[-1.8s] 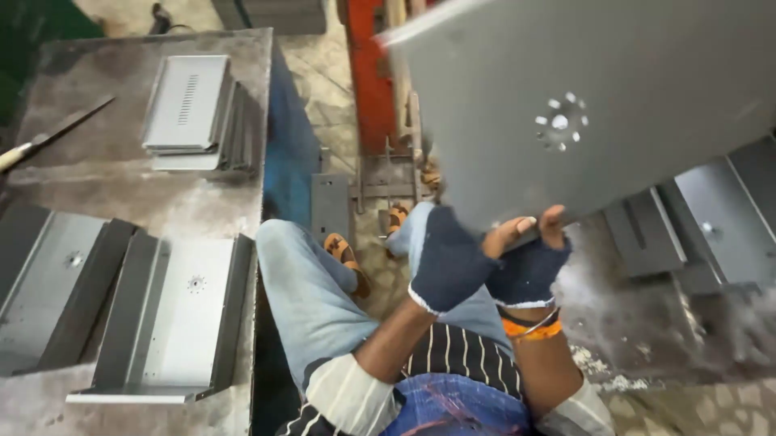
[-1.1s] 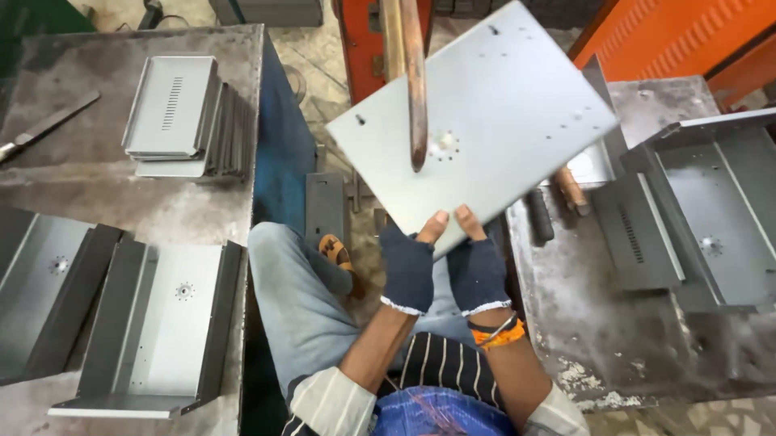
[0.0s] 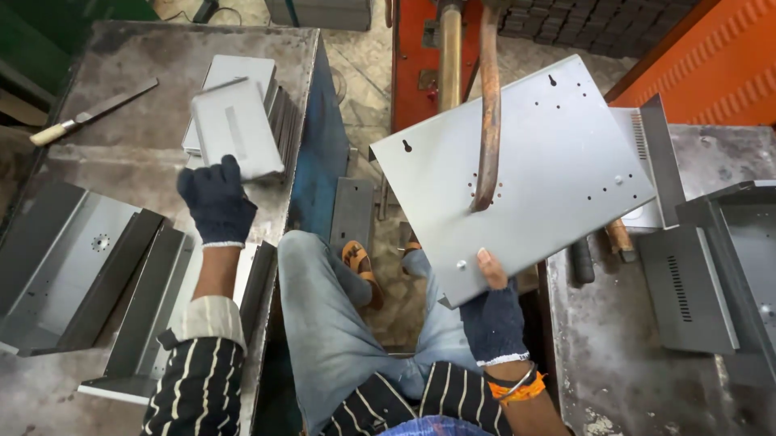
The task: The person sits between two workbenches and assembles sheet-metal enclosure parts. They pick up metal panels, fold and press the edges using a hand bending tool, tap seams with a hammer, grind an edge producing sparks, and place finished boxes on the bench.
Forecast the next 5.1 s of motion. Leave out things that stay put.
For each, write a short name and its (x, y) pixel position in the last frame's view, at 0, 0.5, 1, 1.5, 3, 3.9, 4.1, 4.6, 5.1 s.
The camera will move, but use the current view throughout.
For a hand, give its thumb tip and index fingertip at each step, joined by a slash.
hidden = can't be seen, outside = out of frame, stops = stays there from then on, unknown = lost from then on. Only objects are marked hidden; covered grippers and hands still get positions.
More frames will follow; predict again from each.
grey sheet-metal enclosure body: (512, 177) (509, 177) (500, 179) (509, 182) (512, 170) (517, 127) (528, 117) (535, 105) (529, 99)
small vented metal end panel: (238, 128) (211, 111) (305, 208) (380, 239) (404, 229) (423, 180) (427, 169) (427, 146) (421, 143)
left hand: (233, 196)/(223, 165) (186, 132)/(161, 112) (291, 191)/(314, 190) (366, 232)/(389, 249) (436, 252)/(388, 198) (471, 264)/(400, 177) (473, 250)/(406, 161) (470, 231)/(411, 144) (466, 226)/(407, 140)
right hand: (471, 273)/(479, 251) (484, 274)/(483, 256) (482, 264)/(483, 247) (476, 273)/(488, 249) (486, 249)/(486, 234) (507, 198)/(505, 189) (510, 196)/(508, 185) (522, 173)/(517, 164) (517, 169)/(506, 161)

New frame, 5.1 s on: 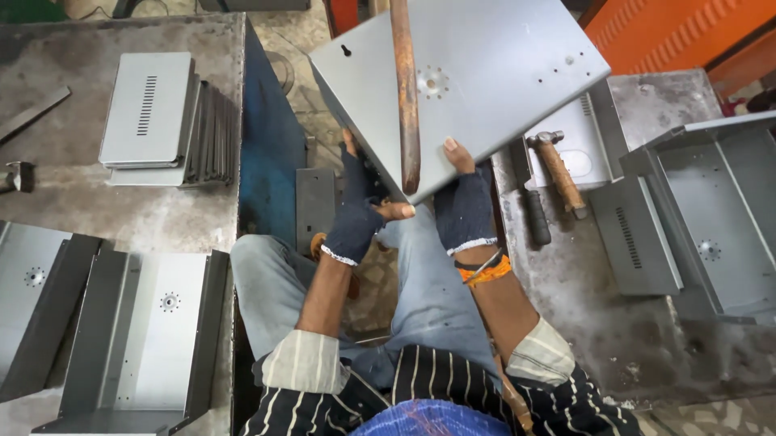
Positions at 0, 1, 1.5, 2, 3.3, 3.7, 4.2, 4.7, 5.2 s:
grey sheet-metal enclosure body: (456, 75) (461, 134) (474, 111) (478, 108) (473, 99) (471, 91) (464, 95) (430, 100) (389, 87)
small vented metal end panel: (352, 136) (413, 237) (444, 215) (450, 213) (458, 210) (474, 197) (466, 202) (421, 209) (368, 197)
left hand: (414, 212)/(344, 132) (341, 191)/(341, 153) (373, 186)/(386, 167) (376, 183)/(386, 169) (375, 188)/(382, 172) (388, 204)/(393, 172) (382, 203)/(367, 162) (338, 202)/(336, 180) (295, 194)/(302, 190)
right hand: (453, 149)/(444, 141) (511, 184)/(493, 169) (538, 150)/(512, 142) (539, 155)/(518, 147) (539, 148)/(518, 142) (545, 117)/(515, 112) (535, 124)/(504, 116) (503, 133)/(472, 127) (457, 135)/(438, 131)

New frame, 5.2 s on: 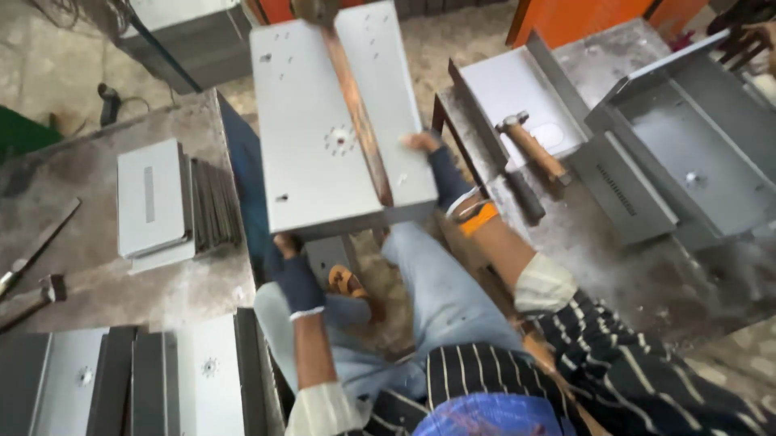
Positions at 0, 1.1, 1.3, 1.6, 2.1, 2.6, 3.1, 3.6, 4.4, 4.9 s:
grey sheet-metal enclosure body: (342, 124) (424, 181) (438, 211) (445, 176) (476, 129) (475, 126) (465, 122) (454, 132) (478, 156) (468, 269)
small vented metal end panel: (352, 225) (366, 225) (364, 212) (367, 216) (379, 215) (379, 215) (375, 210) (359, 206) (374, 239) (372, 285)
left hand: (285, 241)/(292, 236) (358, 212)/(325, 214) (368, 195)/(301, 177) (376, 193)/(338, 159) (387, 215)/(359, 175) (389, 217)/(360, 178) (383, 212)/(354, 177) (366, 198)/(339, 170) (335, 212)/(361, 201) (278, 285)/(294, 271)
right hand: (414, 147)/(398, 148) (454, 177)/(481, 161) (415, 161)/(423, 132) (391, 146)/(413, 155) (393, 152)/(420, 159) (395, 154)/(420, 158) (401, 162)/(415, 157) (374, 141)/(401, 148) (397, 189)/(419, 187) (439, 218)/(452, 242)

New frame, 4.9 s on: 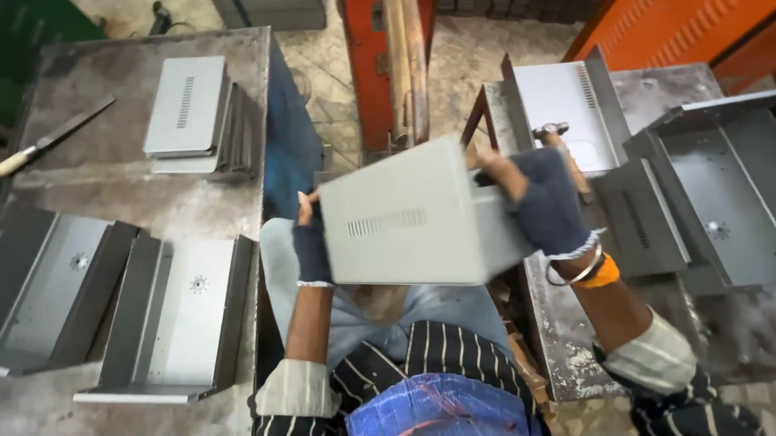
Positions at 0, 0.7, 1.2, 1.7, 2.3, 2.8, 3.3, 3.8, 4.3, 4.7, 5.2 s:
grey sheet-metal enclosure body: (491, 230) (462, 271) (372, 257) (448, 272) (425, 241) (429, 246) (435, 236) (448, 222) (383, 210) (352, 183) (317, 108)
small vented metal end panel: (394, 220) (462, 210) (474, 204) (502, 180) (497, 162) (495, 158) (493, 150) (497, 142) (490, 190) (460, 204) (443, 151)
wooden-handled ball-peen hammer: (565, 157) (565, 157) (577, 142) (634, 234) (541, 258) (534, 316) (512, 290) (520, 263) (565, 152) (553, 148) (553, 148)
left hand: (302, 200)/(319, 193) (326, 224)/(341, 221) (383, 199)/(396, 202) (417, 204)/(420, 207) (399, 188)/(412, 186) (402, 188)/(419, 194) (407, 186)/(420, 191) (409, 177)/(422, 195) (405, 173)/(399, 199) (402, 147)/(387, 172) (389, 104)/(372, 115)
right hand: (484, 164)/(487, 195) (510, 160)/(528, 152) (563, 158)/(585, 148) (630, 198)/(616, 195) (475, 282)/(492, 235) (475, 314)/(498, 281) (470, 307)/(499, 269) (499, 271)/(518, 240) (554, 150)/(570, 155) (498, 172)/(515, 144) (436, 166)/(446, 107)

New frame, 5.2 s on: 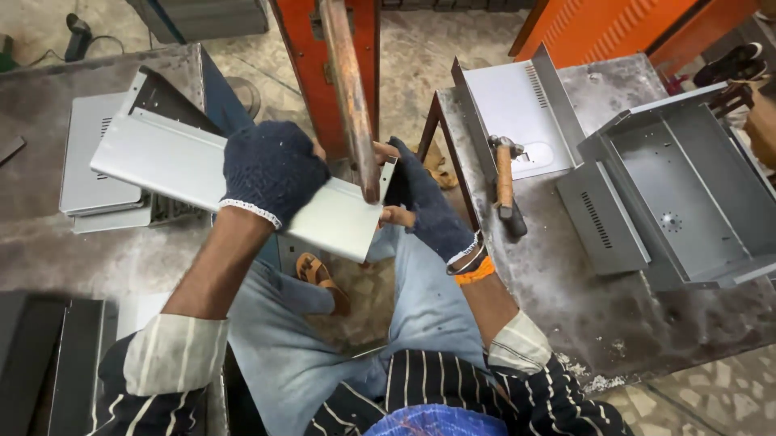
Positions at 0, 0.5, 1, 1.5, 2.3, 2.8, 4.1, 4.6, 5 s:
grey sheet-metal enclosure body: (236, 167) (238, 164) (240, 166) (235, 174) (240, 136) (250, 149) (611, 369) outside (580, 205)
small vented metal end panel: (386, 194) (384, 195) (385, 189) (385, 193) (390, 164) (389, 177) (699, 365) (662, 159) (646, 202)
left hand: (320, 150)/(303, 163) (318, 152)/(307, 157) (319, 156)/(303, 160) (317, 154)/(304, 160) (332, 127)/(321, 125) (333, 134)/(321, 133) (643, 335)/(606, 339) (545, 273)/(537, 260) (452, 248)/(459, 230)
right hand: (379, 214)/(384, 144) (374, 206)/(384, 147) (375, 206)/(388, 141) (372, 210)/(387, 143) (395, 154)/(390, 126) (394, 169)/(393, 137) (740, 233)/(710, 238) (713, 142)/(734, 156) (566, 191)/(579, 182)

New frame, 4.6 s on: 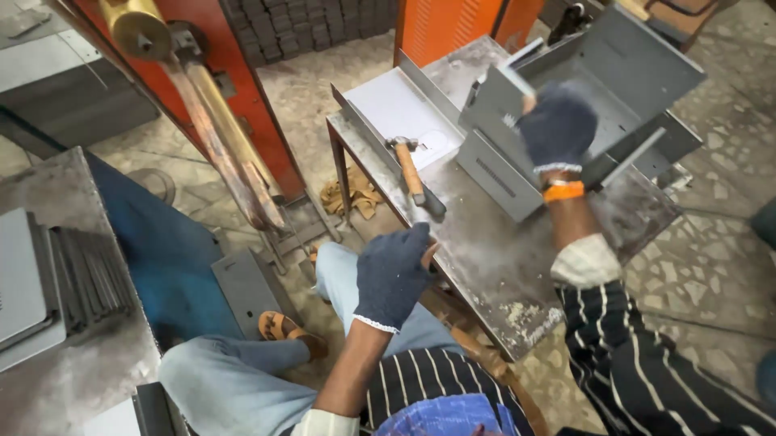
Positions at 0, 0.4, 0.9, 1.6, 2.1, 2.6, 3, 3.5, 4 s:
grey sheet-metal enclosure body: (588, 103) (403, 182) stops
small vented metal end panel: (503, 121) (510, 157) stops
grey sheet-metal enclosure body: (121, 418) (121, 418) outside outside hidden hidden (36, 332) (100, 287) (169, 218)
small vented metal end panel: (19, 279) (19, 279) (19, 279) (19, 279) (19, 279) (19, 279) (19, 279) (19, 279) outside
left hand: (436, 246)/(425, 238) (365, 257)/(364, 238) (150, 418)/(106, 423) outside outside (358, 278)/(354, 270) (308, 286)/(303, 267) (199, 302)/(231, 302) (44, 299)/outside
right hand: (525, 97)/(543, 102) (432, 173)/(438, 162) (223, 377)/(214, 362) outside outside/(78, 354) (381, 249)/(367, 258) (322, 266)/(315, 253) (313, 314)/(294, 290) (319, 307)/(304, 278)

